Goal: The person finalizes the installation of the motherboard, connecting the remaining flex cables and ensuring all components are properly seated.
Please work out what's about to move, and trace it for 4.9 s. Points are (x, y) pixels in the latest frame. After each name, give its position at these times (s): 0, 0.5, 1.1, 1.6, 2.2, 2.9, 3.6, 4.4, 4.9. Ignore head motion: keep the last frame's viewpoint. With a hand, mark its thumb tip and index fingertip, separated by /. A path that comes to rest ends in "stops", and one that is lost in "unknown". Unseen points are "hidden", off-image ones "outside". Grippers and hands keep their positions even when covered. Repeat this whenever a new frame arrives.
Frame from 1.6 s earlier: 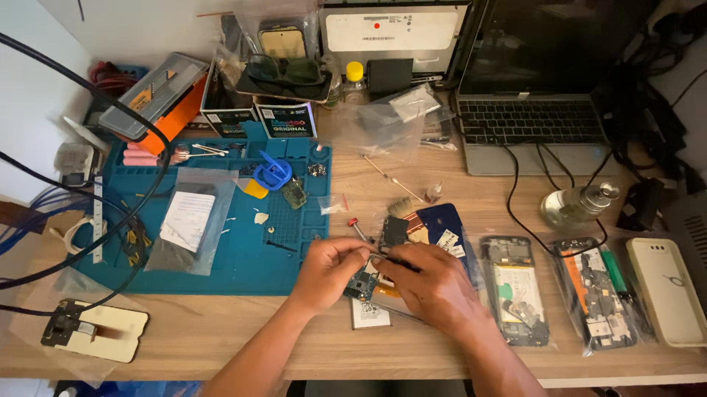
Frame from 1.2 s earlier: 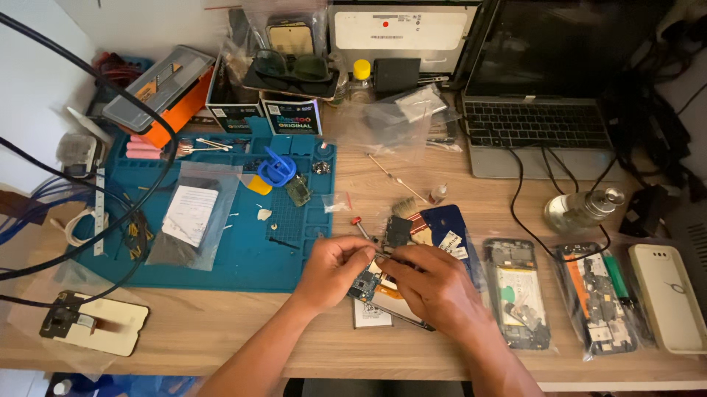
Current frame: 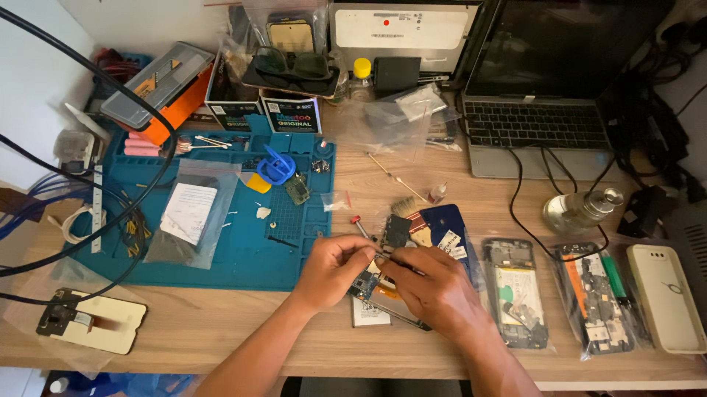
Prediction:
right hand: (399, 264)/(381, 265) (396, 266)/(380, 268) (401, 268)/(381, 264) (401, 268)/(381, 266) (404, 270)/(383, 264) (401, 271)/(381, 265) (384, 289)/(380, 260) (399, 274)/(389, 264) (402, 274)/(388, 269)

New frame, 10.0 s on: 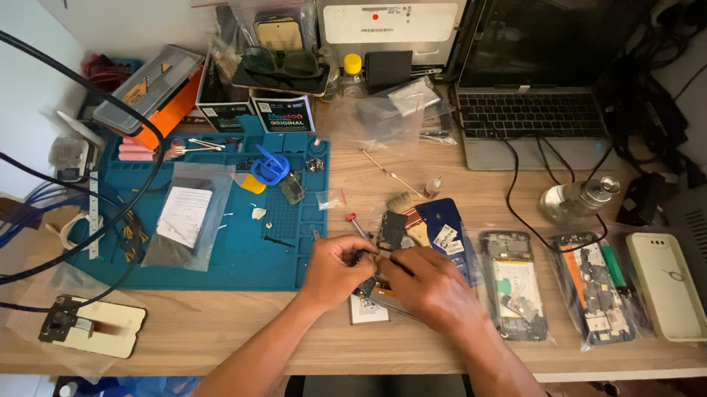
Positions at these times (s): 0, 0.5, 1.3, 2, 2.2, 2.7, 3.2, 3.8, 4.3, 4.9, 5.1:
right hand: (383, 270)/(379, 260) (383, 277)/(382, 264) (386, 271)/(381, 263) (395, 263)/(378, 259) (391, 263)/(377, 262) (388, 269)/(375, 261) (393, 268)/(381, 263) (404, 263)/(393, 264) (407, 261)/(394, 263) (395, 265)/(385, 259) (396, 268)/(385, 261)

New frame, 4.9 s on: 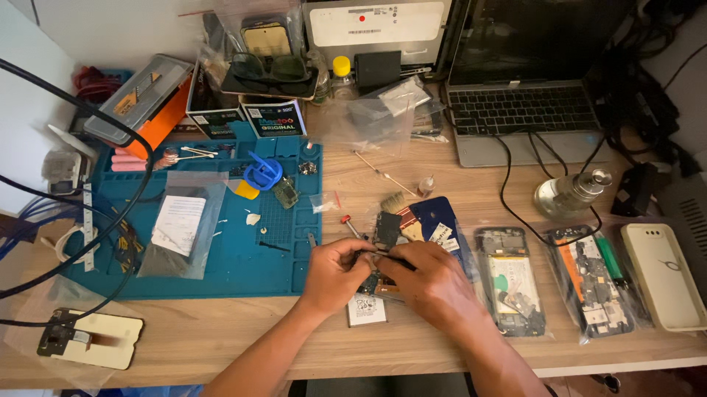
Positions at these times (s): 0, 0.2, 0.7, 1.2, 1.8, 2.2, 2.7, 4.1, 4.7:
thin black tweezers: (397, 259) (397, 260) (397, 259) (395, 259) (395, 259) (396, 259) (396, 259) (384, 252) (397, 258)

